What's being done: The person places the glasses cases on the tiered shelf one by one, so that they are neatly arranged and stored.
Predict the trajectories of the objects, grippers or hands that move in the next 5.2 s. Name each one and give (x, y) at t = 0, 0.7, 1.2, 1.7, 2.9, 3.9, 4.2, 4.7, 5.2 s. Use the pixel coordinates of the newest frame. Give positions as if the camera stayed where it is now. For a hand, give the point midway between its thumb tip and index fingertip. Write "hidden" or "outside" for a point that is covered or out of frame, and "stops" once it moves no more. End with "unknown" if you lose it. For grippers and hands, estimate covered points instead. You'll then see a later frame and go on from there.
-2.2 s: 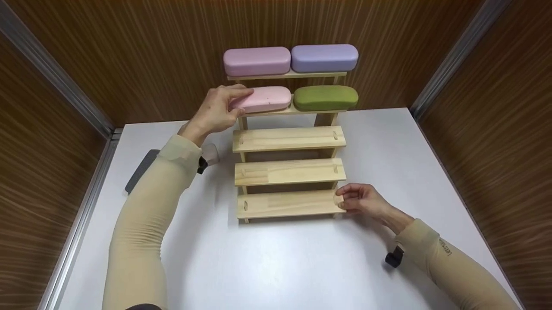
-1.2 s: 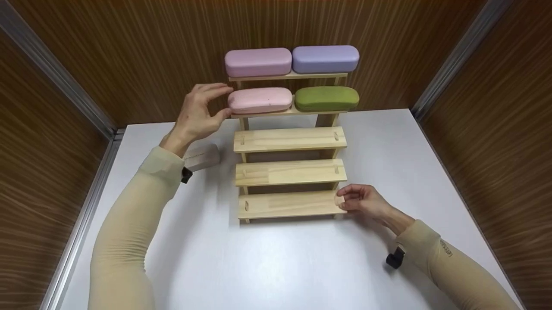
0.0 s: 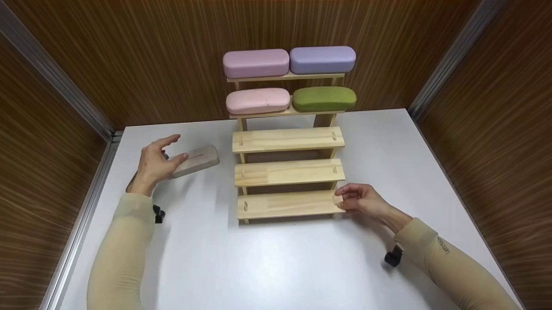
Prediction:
white glasses case: (194, 160) (195, 160) (196, 159) (196, 159) (192, 152) (230, 146) (244, 146) (266, 143) (290, 140)
left hand: (189, 144) (196, 158) (194, 163) (193, 164) (186, 156) (222, 149) (235, 149) (258, 145) (283, 142)

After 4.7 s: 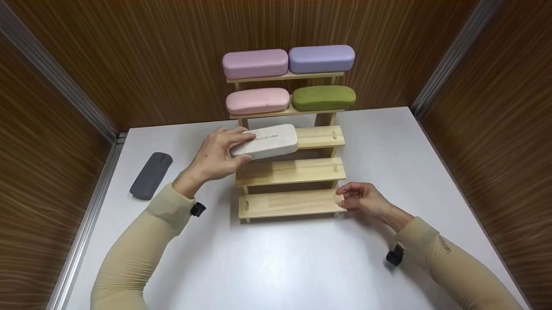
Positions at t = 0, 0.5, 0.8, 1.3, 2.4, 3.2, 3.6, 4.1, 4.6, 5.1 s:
white glasses case: (264, 142) (288, 139) (304, 138) (320, 135) stops
left hand: (258, 145) (283, 141) (298, 140) (315, 136) (320, 131) (304, 133) (275, 141) (229, 148) (181, 160) (157, 175)

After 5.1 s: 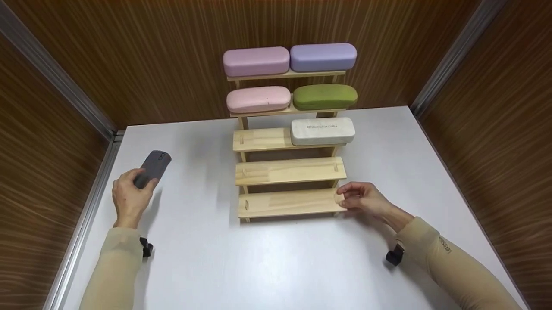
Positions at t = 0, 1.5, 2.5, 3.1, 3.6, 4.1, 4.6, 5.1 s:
dark gray glasses case: (150, 173) (150, 173) (166, 156) (192, 148) (217, 145) (245, 141) (256, 136) (257, 136)
left hand: (156, 173) (147, 179) (162, 161) (184, 154) (207, 149) (235, 145) (247, 140) (248, 139)

